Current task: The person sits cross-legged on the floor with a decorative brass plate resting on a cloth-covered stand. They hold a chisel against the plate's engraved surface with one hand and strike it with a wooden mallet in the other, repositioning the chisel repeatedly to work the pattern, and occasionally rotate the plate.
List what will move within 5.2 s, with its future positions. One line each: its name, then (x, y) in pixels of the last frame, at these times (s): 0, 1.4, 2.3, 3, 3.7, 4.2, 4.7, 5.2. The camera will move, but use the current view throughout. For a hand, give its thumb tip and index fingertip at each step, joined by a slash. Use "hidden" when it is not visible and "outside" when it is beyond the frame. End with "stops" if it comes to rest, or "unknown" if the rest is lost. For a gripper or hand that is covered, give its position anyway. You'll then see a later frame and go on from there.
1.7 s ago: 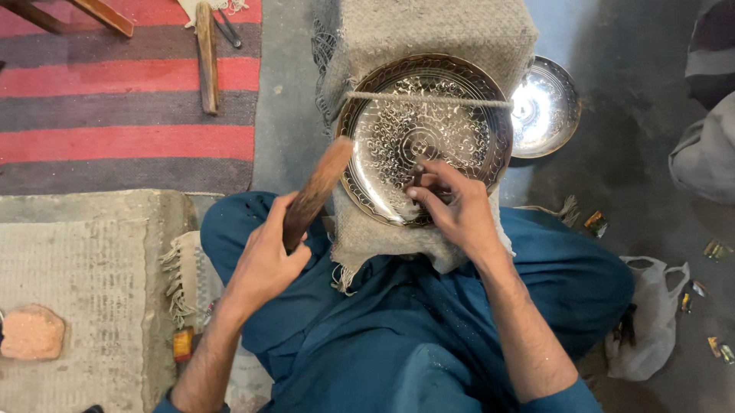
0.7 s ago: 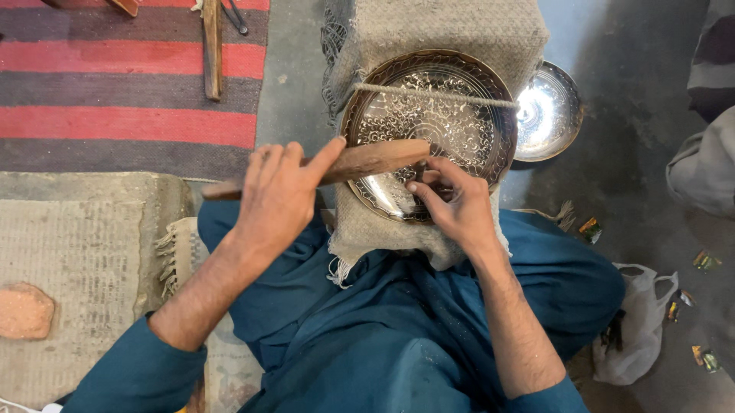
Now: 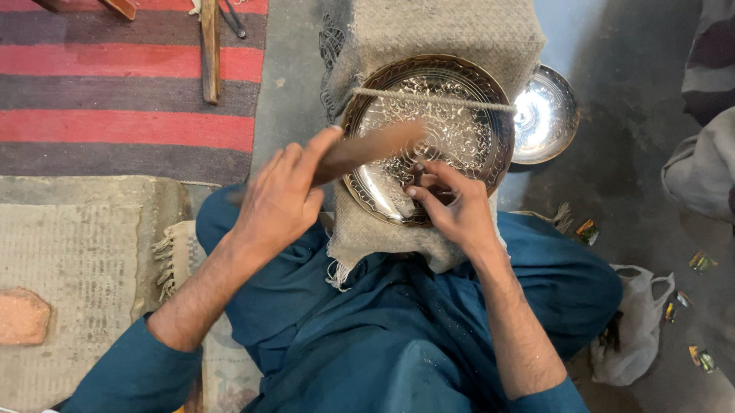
wooden mallet stick: (331, 161) (319, 170) (315, 173) (307, 333) (322, 311) (322, 311) (322, 311) (309, 315)
small metal chisel: (417, 177) (418, 177) (427, 165) hidden hidden (512, 227) (535, 161) (505, 168)
left hand: (313, 189)/(332, 132) (303, 181)/(334, 136) (299, 202)/(313, 147) (305, 349)/(307, 313) (353, 196)/(339, 172) (345, 169)/(337, 145) (332, 148)/(325, 124) (328, 316)/(312, 293)
right hand: (412, 192)/(421, 163) (415, 190)/(421, 165) (429, 171)/(434, 151) (438, 243)/(436, 207) (401, 253)/(399, 212) (493, 216)/(494, 213) (520, 149)/(516, 161) (502, 174)/(501, 152)

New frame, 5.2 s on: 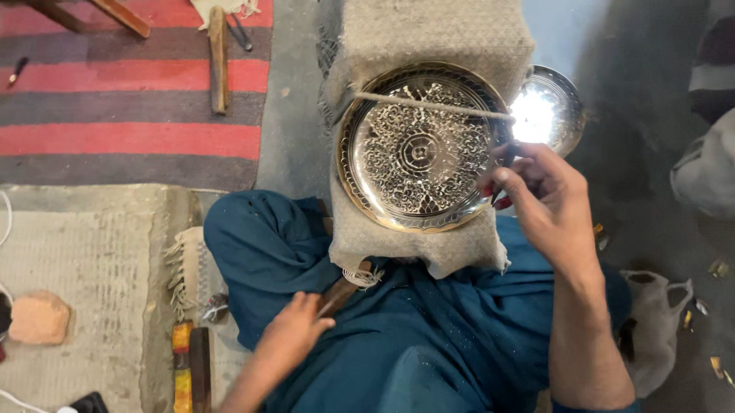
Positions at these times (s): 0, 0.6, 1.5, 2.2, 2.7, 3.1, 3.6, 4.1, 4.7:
wooden mallet stick: (312, 319) (244, 285) (336, 225) (326, 221) (321, 212) (325, 207) (314, 181) (324, 189) (319, 186)
small metal chisel: (503, 172) (420, 181) (408, 186) (407, 189) (410, 181) stops
left hand: (332, 320)/(317, 298) (284, 295)/(273, 270) (340, 260)/(329, 230) (323, 245)/(324, 189) (320, 245)/(314, 193) (316, 239)/(316, 186) (324, 224)/(305, 169) (318, 222)/(323, 168) (322, 218)/(320, 167)
right hand: (500, 178)/(499, 156) (423, 195)/(417, 175) (413, 202)/(403, 176) (413, 204)/(406, 184) (415, 196)/(408, 171) (415, 199)/(405, 169) (414, 202)/(409, 171) stops

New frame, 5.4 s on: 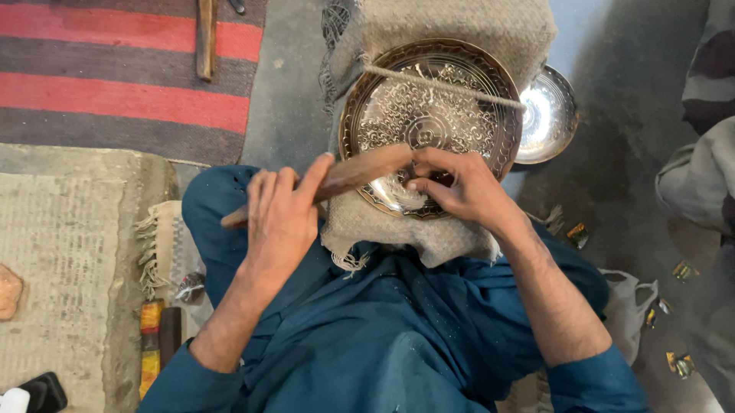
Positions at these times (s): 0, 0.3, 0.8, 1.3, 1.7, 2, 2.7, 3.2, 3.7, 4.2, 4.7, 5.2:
wooden mallet stick: (322, 185) (317, 175) (320, 168) (331, 156) (324, 172) (330, 164) (327, 168) (325, 169) (329, 154) (319, 170) (316, 169) (337, 162)
small metal chisel: (411, 170) (409, 170) (415, 164) (417, 166) (416, 168) (417, 162) (415, 164) (416, 164) (415, 162) (416, 162) (419, 159) (430, 160)
left hand: (308, 199)/(318, 149) (311, 198)/(312, 146) (307, 202)/(306, 152) (322, 202)/(319, 138) (314, 195)/(329, 142) (313, 201)/(317, 145) (308, 183)/(332, 135) (315, 189)/(327, 137) (312, 187)/(330, 140) (309, 183)/(325, 135) (303, 187)/(314, 140) (321, 195)/(331, 141)
right hand: (412, 186)/(409, 156) (414, 186)/(409, 155) (417, 184)/(414, 154) (420, 182)/(418, 155) (417, 184)/(416, 158) (417, 179)/(419, 152) (415, 181)/(417, 156) (416, 179)/(417, 155) (416, 179)/(419, 151) (415, 178)/(417, 157) (418, 177)/(420, 149) (425, 174)/(431, 146)

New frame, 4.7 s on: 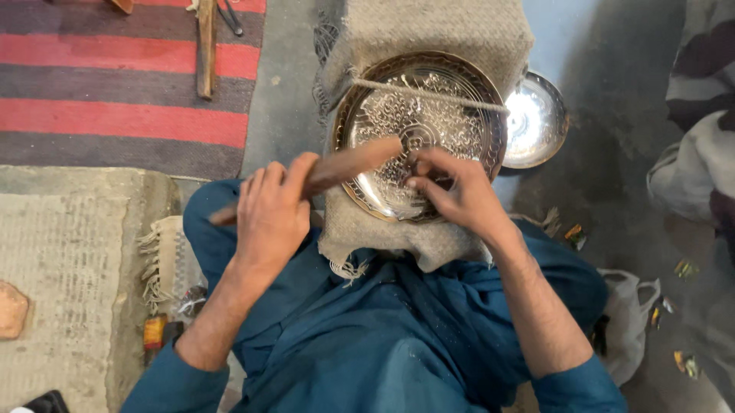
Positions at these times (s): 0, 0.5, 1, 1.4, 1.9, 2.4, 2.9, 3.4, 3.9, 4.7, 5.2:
wooden mallet stick: (312, 179) (332, 171) (319, 169) (328, 165) (325, 162) (329, 164) (329, 163) (336, 155) (327, 145) (321, 154) (339, 157)
small metal chisel: (412, 166) (423, 166) (419, 170) (424, 163) (423, 165) (423, 164) (421, 164) (422, 164) (433, 161) (430, 175) (437, 168)
left hand: (300, 197)/(309, 151) (318, 204)/(326, 151) (310, 180)/(334, 134) (311, 194)/(322, 139) (313, 181)/(337, 128) (312, 178)/(338, 130) (317, 180)/(333, 128) (311, 177)/(337, 132) (309, 187)/(313, 128) (320, 161)/(358, 119) (321, 182)/(348, 126)
right hand: (412, 183)/(413, 156) (419, 180)/(423, 153) (419, 182)/(420, 158) (419, 177)/(425, 152) (418, 178)/(425, 151) (418, 177)/(426, 151) (418, 177)/(425, 150) (419, 179)/(424, 154) (424, 177)/(429, 155) (426, 185)/(432, 165) (427, 179)/(442, 159)

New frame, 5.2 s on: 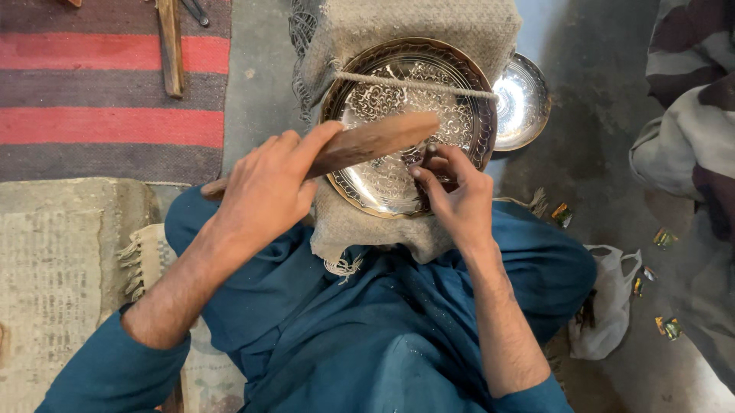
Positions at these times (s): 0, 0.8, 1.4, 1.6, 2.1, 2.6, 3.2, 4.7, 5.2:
wooden mallet stick: (326, 153) (317, 153) (315, 151) (313, 151) (329, 134) (344, 149) (317, 121) (352, 128) (345, 132)
small metal chisel: (426, 157) (426, 160) (423, 160) (423, 161) (422, 158) (443, 165) stops
left hand: (309, 180)/(333, 120) (314, 159)/(352, 112) (309, 158)/(346, 112) (308, 160)/(344, 109) (312, 156)/(334, 99) (319, 180)/(337, 126) (331, 124)/(380, 87) (342, 142)/(385, 96) (336, 138)/(381, 97)
right hand: (417, 169)/(430, 148) (418, 170)/(429, 147) (416, 170)/(428, 146) (417, 171)/(427, 147) (417, 172)/(424, 149) (430, 177)/(443, 154) stops

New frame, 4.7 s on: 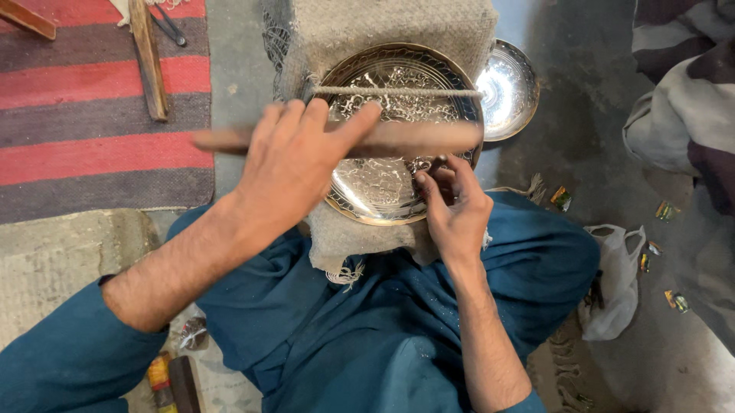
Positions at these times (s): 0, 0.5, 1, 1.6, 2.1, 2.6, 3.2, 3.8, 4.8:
wooden mallet stick: (338, 139) (332, 144) (324, 135) (300, 145) (286, 224) (311, 203) (311, 185) (303, 181) (300, 181)
small metal chisel: (434, 166) (433, 166) (431, 164) (431, 165) (413, 167) (401, 160) stops
left hand: (329, 153)/(367, 104) (323, 150)/(363, 105) (320, 150)/(361, 97) (311, 146)/(358, 103) (303, 254)/(286, 226) (307, 245)/(297, 196) (298, 213)/(304, 152) (293, 204)/(303, 150) (290, 192)/(308, 146)
right hand: (422, 175)/(439, 159) (421, 176)/(437, 155) (422, 175)/(437, 154) (421, 176)/(436, 155) (409, 184)/(411, 157) (401, 181)/(402, 149) stops

